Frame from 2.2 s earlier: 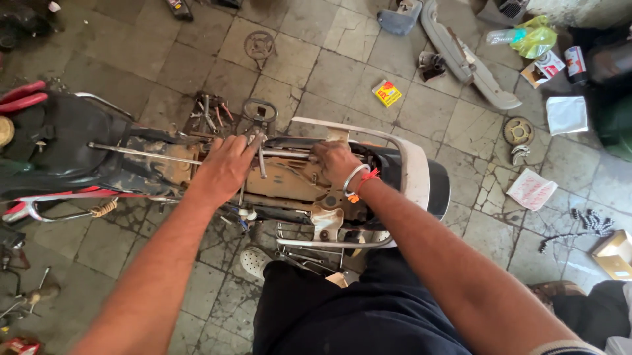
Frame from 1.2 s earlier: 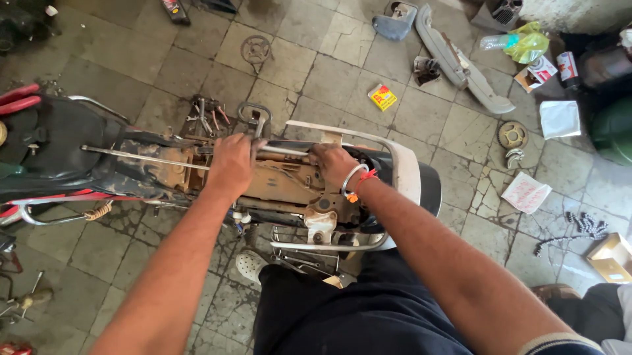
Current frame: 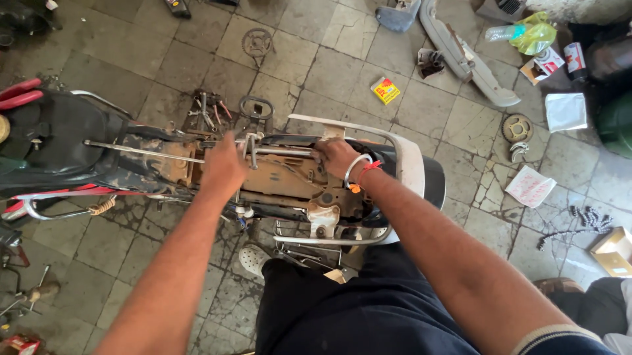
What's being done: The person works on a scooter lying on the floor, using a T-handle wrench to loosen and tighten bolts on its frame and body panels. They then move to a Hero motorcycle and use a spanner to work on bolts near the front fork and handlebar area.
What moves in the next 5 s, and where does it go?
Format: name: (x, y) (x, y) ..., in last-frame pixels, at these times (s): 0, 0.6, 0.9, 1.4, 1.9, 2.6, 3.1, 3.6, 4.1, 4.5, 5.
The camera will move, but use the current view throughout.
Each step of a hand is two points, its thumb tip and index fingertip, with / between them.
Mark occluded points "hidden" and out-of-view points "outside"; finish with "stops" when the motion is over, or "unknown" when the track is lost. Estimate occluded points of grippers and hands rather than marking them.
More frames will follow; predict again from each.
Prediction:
steel T-handle socket wrench: (282, 152) (291, 158) (294, 150) (291, 146) (288, 149) (289, 139) (288, 147) (288, 144) (286, 151) stops
left hand: (241, 152)/(235, 140) (258, 156)/(252, 158) (262, 127)/(257, 160) (245, 158)/(247, 121) (236, 152)/(253, 130) (237, 153)/(237, 119) (255, 128)/(244, 148) (242, 155)/(246, 125) (242, 148)/(231, 136) (251, 142)/(242, 151) (242, 161)/(246, 142)
right hand: (313, 153)/(317, 151) (328, 144)/(327, 138) (318, 164)/(314, 153) (316, 158)/(315, 152) (319, 162)/(317, 155) (320, 155)/(317, 151) (318, 161)/(315, 152) (319, 157)/(317, 151) (323, 160)/(326, 162) (323, 163)/(321, 156) (325, 162)/(323, 158)

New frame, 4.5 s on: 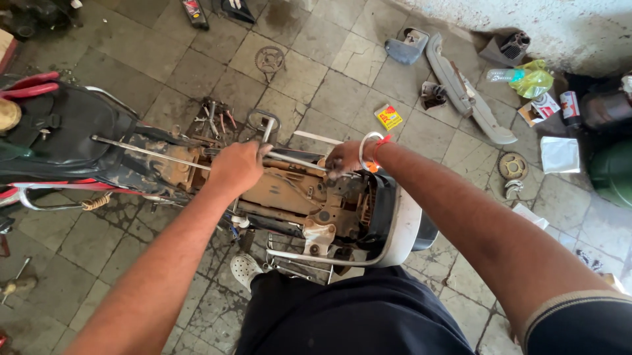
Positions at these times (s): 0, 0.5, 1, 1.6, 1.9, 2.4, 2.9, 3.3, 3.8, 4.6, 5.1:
left hand: (265, 150)/(255, 158) (255, 167)/(262, 150) (246, 168)/(245, 138) (270, 143)/(256, 165) (235, 170)/(249, 140) (264, 138)/(248, 159) (273, 143)/(257, 156) (249, 154)/(263, 123) (258, 139)/(247, 155) (267, 146)/(255, 158) (260, 158)/(266, 141)
right hand: (331, 177)/(329, 171) (333, 177)/(331, 173) (332, 176)/(331, 174) (330, 179)/(332, 175) (330, 174)/(335, 177) (327, 176)/(334, 174) (331, 179)/(339, 182) (333, 177)/(338, 181) (332, 181)/(331, 175) stops

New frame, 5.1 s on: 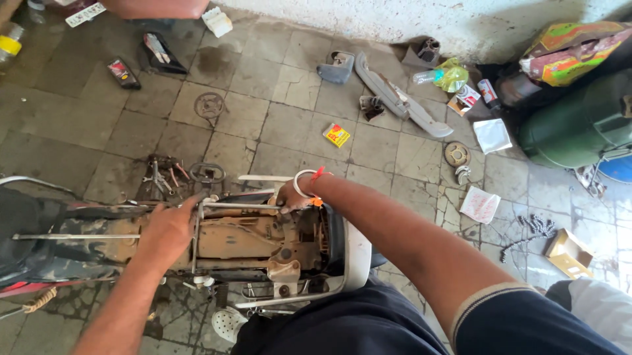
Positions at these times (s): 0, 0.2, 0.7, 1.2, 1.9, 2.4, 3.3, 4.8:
left hand: (195, 216)/(200, 197) (201, 201)/(188, 215) (194, 214)/(191, 202) (194, 217)/(200, 198) (195, 201)/(191, 211) (192, 204)/(181, 224) (197, 223)/(182, 200) (194, 195)/(190, 222)
right hand: (283, 214)/(282, 210) (283, 214)/(285, 211) (282, 214)/(281, 210) (278, 217)/(281, 210) (279, 217)/(278, 209) (278, 218)/(281, 214) (281, 214)/(282, 211) (271, 215)/(268, 206)

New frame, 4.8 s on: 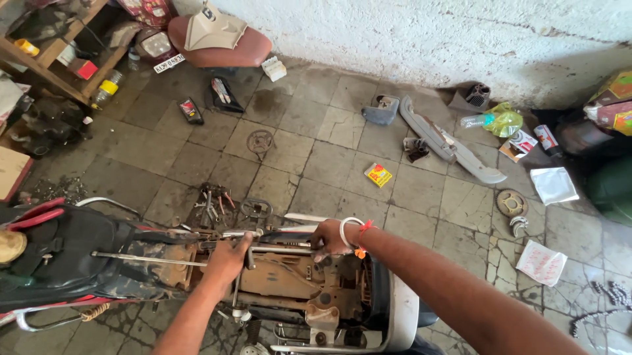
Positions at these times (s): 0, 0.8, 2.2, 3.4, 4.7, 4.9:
left hand: (249, 235)/(243, 259) (235, 253)/(252, 235) (243, 256)/(243, 228) (241, 256)/(238, 231) (243, 232)/(234, 252) (238, 256)/(236, 233)
right hand: (318, 261)/(315, 251) (317, 253)/(312, 255) (310, 255)/(321, 262) (311, 254)/(320, 258) (310, 254)/(324, 262) (310, 254)/(325, 259)

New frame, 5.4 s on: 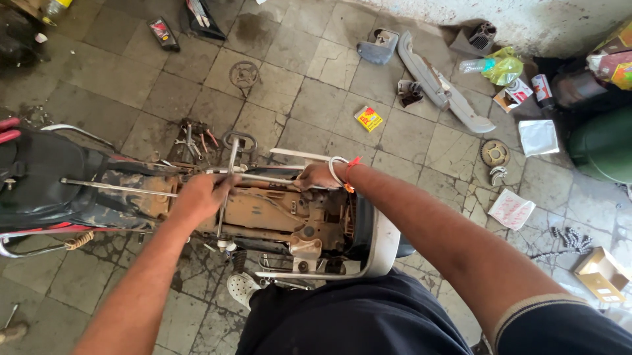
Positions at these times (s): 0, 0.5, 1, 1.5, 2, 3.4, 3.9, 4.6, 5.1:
steel T-handle socket wrench: (268, 179) (268, 179) (274, 209) (277, 257) (245, 282) hidden hidden hidden hidden
chrome T-handle socket wrench: hidden hidden hidden hidden hidden (288, 292) (288, 272) (172, 339) (231, 203)
left hand: (238, 181)/(232, 194) (243, 179)/(260, 184) (281, 199)/(267, 203) (273, 242)/(259, 239) (235, 267)/(229, 275) unknown
right hand: (293, 188)/(309, 199) (296, 187)/(290, 179) (323, 209)/(312, 206) (314, 207)/(309, 200) (290, 207)/(291, 200) (286, 277)/(286, 275) (280, 280)/(279, 275) (163, 346)/(162, 323) (230, 212)/(235, 194)

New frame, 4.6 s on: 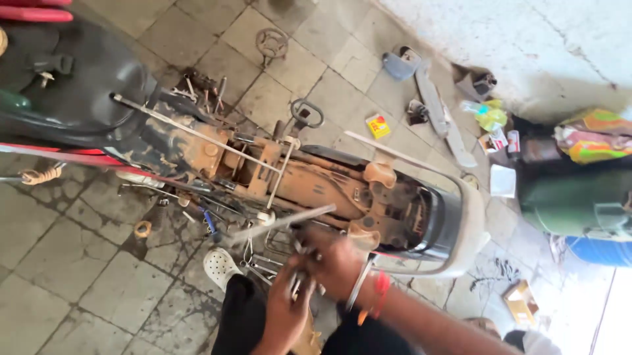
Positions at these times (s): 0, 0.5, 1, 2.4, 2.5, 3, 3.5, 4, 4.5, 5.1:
chrome T-handle socket wrench: (299, 258) (391, 152) (394, 148) (394, 145) (383, 148) (388, 144) (401, 145) (403, 145) (409, 144) (418, 139)
left hand: (314, 282)/(307, 263) (414, 177)/(402, 172) (409, 164)/(394, 158) (412, 168)/(400, 169) (409, 169)/(397, 167) (416, 179)/(405, 173) (420, 177)/(408, 173) (420, 180)/(404, 182) (419, 185)/(404, 182) (419, 180)/(406, 183)
right hand: (299, 261)/(298, 240) (382, 159)/(382, 146) (386, 152)/(386, 140) (353, 138)/(350, 145) (351, 143)/(339, 138) (369, 103)/(359, 136) (389, 130)/(380, 127) (395, 133)/(389, 128) (404, 120)/(395, 128) (417, 113)/(408, 120)

